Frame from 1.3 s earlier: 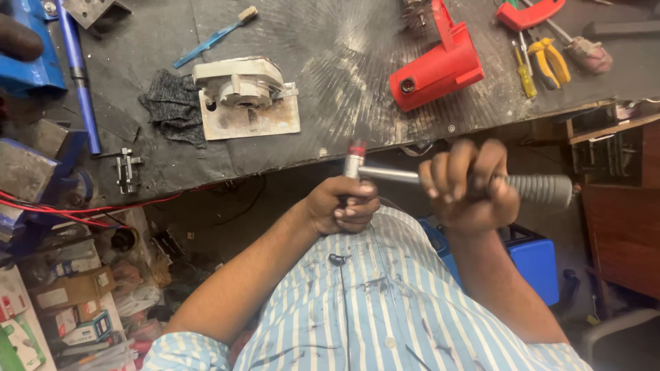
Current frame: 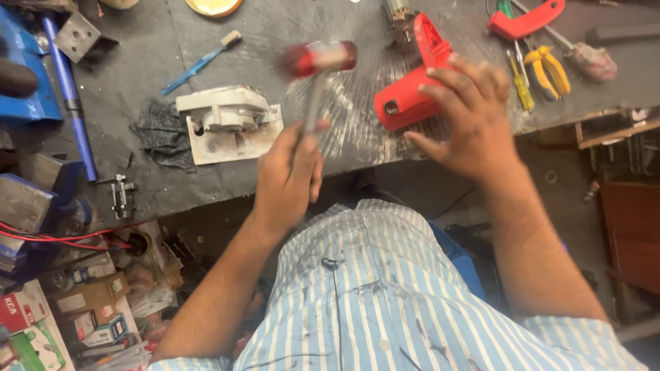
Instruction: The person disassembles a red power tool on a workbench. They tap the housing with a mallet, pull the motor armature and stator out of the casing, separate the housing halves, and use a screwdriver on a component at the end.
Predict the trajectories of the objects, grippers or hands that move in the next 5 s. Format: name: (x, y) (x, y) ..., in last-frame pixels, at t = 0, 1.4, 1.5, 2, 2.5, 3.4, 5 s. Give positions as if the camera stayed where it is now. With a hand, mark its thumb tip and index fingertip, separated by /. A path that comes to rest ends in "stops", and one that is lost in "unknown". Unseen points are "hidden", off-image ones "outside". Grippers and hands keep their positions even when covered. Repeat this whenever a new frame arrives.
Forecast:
soft-faced mallet with grey grip: (311, 115) (299, 199) (341, 163) (306, 136) stops
red plastic motor housing: (418, 88) (418, 98) (418, 100) (436, 115) (442, 142) (462, 101) (465, 96)
left hand: (309, 144)/(323, 134) (347, 188)/(344, 192) (350, 167)/(345, 174) (317, 150)/(305, 131) (393, 145)/(386, 131) (384, 121)/(379, 103) outside
right hand: (415, 138)/(426, 94) (404, 130)/(407, 95) (404, 131)/(407, 97) (449, 137)/(456, 96) (463, 120)/(473, 86) (480, 143)/(511, 95) (479, 146)/(492, 86)

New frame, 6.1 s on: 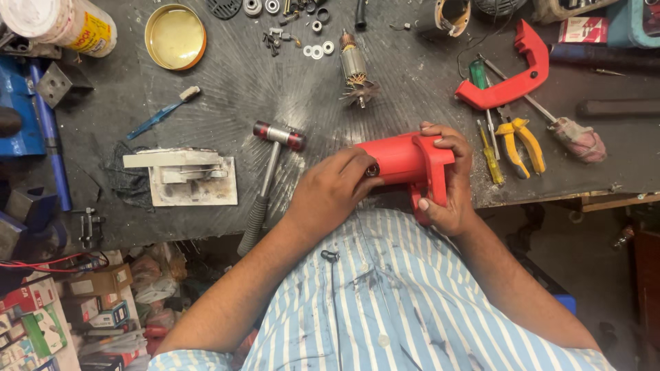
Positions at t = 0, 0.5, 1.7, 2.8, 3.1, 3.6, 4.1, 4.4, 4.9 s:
soft-faced mallet with grey grip: (270, 175) (270, 175) (270, 175) (305, 214) (321, 203) (318, 202) (278, 170) (283, 170) (322, 152)
red plastic motor housing: (404, 162) (405, 162) (404, 162) (404, 161) (402, 160) (400, 159) (397, 161) (397, 160) (391, 164)
left hand: (381, 184)/(368, 162) (368, 181)/(372, 151) (379, 182)/(373, 155) (293, 235)/(305, 208) (307, 228)/(332, 190) (303, 220)/(327, 188) (280, 189)/(273, 159) (280, 190)/(275, 168) (317, 174)/(312, 149)
right hand: (417, 201)/(436, 141) (419, 203)/(436, 141) (418, 201)/(437, 141) (418, 200)/(437, 138) (417, 202)/(434, 140) (412, 203)/(432, 140) (411, 203)/(430, 141) (412, 201)/(430, 137) (445, 201)/(468, 148)

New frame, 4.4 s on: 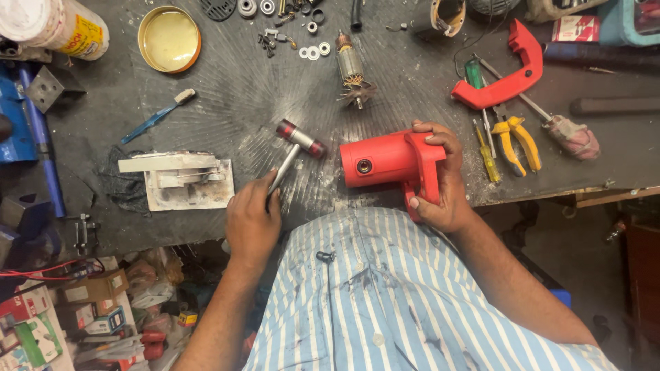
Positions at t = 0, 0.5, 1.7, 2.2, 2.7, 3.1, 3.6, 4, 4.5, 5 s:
soft-faced mallet with grey grip: (282, 172) (320, 154) (613, 79) stops
red plastic motor housing: (396, 161) (390, 165) (390, 151) (367, 173) (337, 187) (340, 192) (335, 183) (323, 170) (324, 174) (304, 174)
steel motor stator with wires: (440, 15) (440, 15) (440, 15) (440, 15) (440, 15) (440, 15) (440, 15) (440, 15) (447, 13) (348, 174)
left hand: (278, 192)/(273, 170) (316, 177)/(311, 153) (371, 185)/(369, 128) (337, 180)/(326, 132) (293, 181)/(291, 157) (311, 176)/(312, 151) (303, 159)/(308, 138) (287, 136)/(294, 118) (277, 140)/(276, 120) (354, 217)/(337, 143)
right hand: (411, 201)/(427, 137) (444, 202)/(466, 149) (533, 98)/(581, 73) (379, 195)/(405, 119) (350, 207)/(364, 127) (338, 216)/(389, 148) (363, 206)/(401, 137) (436, 47)/outside (447, 38)/outside (377, 192)/(368, 140)

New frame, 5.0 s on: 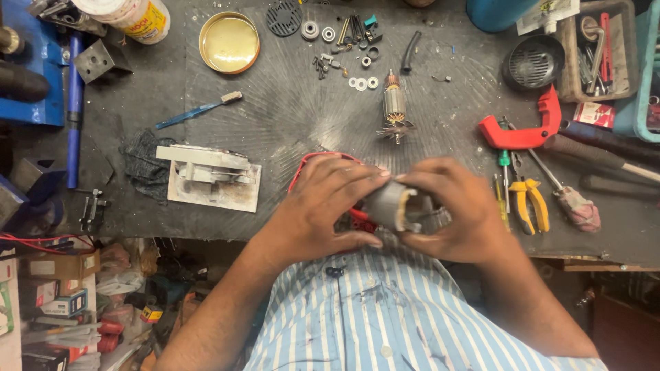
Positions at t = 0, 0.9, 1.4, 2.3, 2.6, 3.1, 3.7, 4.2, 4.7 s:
red plastic motor housing: (340, 196) (349, 204) (346, 207) (349, 212) (348, 218) stops
steel motor stator with wires: (398, 207) (396, 191) (367, 199) (383, 206) (368, 224) (358, 204) (376, 187) (391, 195) (404, 184)
left hand: (379, 246)/(380, 174) (359, 232)/(353, 154) (358, 234)/(352, 156) (341, 207)/(338, 152) (358, 248)/(378, 176) (387, 219)/(337, 185) (357, 214)/(350, 151) (364, 212)/(366, 204) (369, 212)/(367, 184)
right hand: (402, 226)/(407, 177) (399, 212)/(412, 159) (368, 221)/(373, 174) (388, 233)/(392, 176) (409, 252)/(379, 235) (368, 246)/(411, 195) (392, 200)/(407, 151) (419, 199)/(404, 158) (416, 197)/(418, 154)

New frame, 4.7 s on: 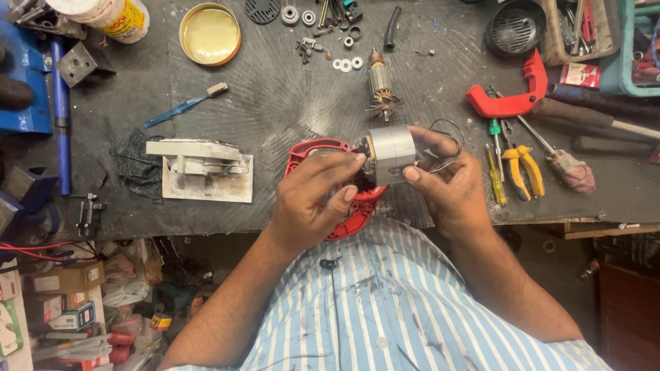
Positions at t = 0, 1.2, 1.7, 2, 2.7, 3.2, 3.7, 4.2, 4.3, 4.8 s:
red plastic motor housing: (338, 189) (338, 189) (338, 189) (338, 189) (346, 197) (354, 199) (351, 200) (353, 195) (352, 195) (352, 201)
steel motor stator with wires: (391, 155) (389, 170) (378, 167) (376, 167) (381, 181) (375, 173) (364, 176) (364, 179) (366, 180) (370, 188)
left hand: (362, 192)/(357, 164) (371, 193)/(365, 141) (358, 184)/(358, 137) (355, 186)/(357, 137) (358, 210)/(366, 141) (368, 214)/(374, 143) (350, 200)/(369, 155) (352, 200)/(372, 158) (353, 201)/(372, 159) (366, 188)/(368, 174)
right hand: (408, 174)/(408, 132) (404, 209)/(413, 148) (389, 201)/(406, 144) (383, 203)/(403, 150) (393, 211)/(387, 165) (389, 208)/(398, 143) (387, 194)/(384, 145) (385, 201)/(377, 152) (388, 200)/(377, 155) (399, 210)/(391, 168)

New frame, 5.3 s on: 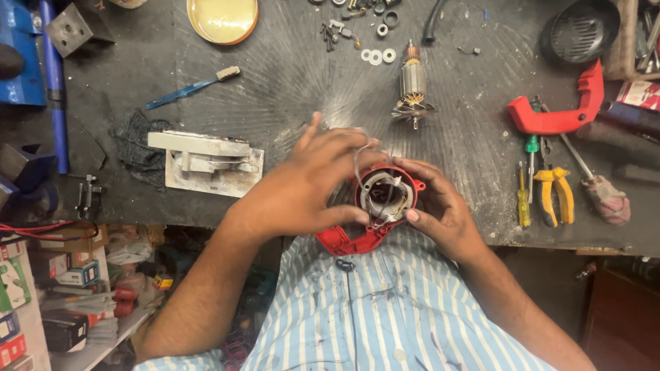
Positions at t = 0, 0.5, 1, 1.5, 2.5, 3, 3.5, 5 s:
steel motor stator with wires: (387, 196) (376, 198) (377, 201) (388, 202) (387, 201) (382, 200) (377, 201) (375, 204)
left hand: (366, 222)/(384, 156) (353, 200)/(371, 161) (356, 223)/(382, 180) (377, 205)/(395, 184) (367, 217)/(392, 185) (364, 203)/(383, 155) (353, 199)/(363, 161) (354, 200)/(371, 164)
right hand: (406, 215)/(402, 164) (390, 221)/(387, 161) (412, 209)/(384, 163) (415, 198)/(390, 169) (417, 197)/(396, 169) (399, 213)/(388, 165) (387, 220)/(386, 166) (371, 227)/(388, 191)

